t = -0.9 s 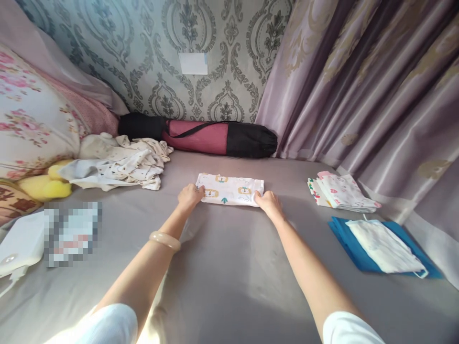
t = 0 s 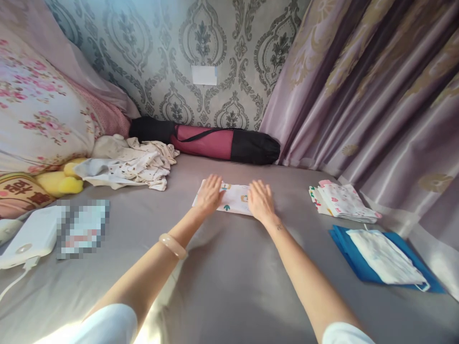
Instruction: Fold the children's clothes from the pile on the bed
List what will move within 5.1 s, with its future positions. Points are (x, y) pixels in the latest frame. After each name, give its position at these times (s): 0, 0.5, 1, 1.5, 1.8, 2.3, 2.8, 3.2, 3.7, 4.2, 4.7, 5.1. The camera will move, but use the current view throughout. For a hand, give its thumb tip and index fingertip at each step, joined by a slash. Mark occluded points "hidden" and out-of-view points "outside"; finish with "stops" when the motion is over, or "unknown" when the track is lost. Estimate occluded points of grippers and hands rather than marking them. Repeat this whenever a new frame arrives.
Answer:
left hand: (223, 191)/(219, 180) (229, 197)/(225, 186) (225, 195)/(215, 185) (212, 190)/(208, 183) (202, 197)/(201, 190) (198, 196)/(201, 189) (194, 197)/(198, 187) (192, 191)/(195, 186) (210, 191)/(210, 182) (223, 194)/(218, 185) (222, 193)/(214, 185) (232, 195)/(231, 188)
right hand: (249, 193)/(249, 186) (232, 200)/(231, 190) (246, 199)/(244, 192) (249, 194)/(252, 184) (247, 199)/(251, 190) (225, 196)/(229, 188) (209, 194)/(214, 186) (200, 189)/(204, 179) (218, 190)/(219, 180) (238, 199)/(241, 191) (255, 198)/(258, 192) (265, 200)/(266, 203)

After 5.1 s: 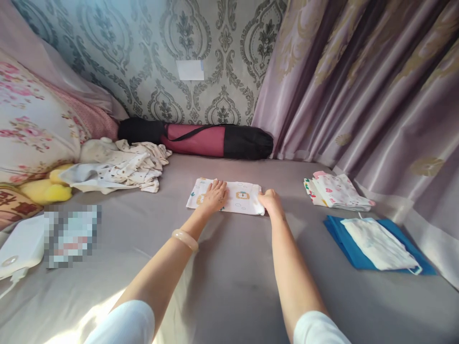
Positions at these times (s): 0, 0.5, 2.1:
left hand: (226, 191)/(226, 184) (231, 193)/(229, 186) (215, 185)/(218, 188)

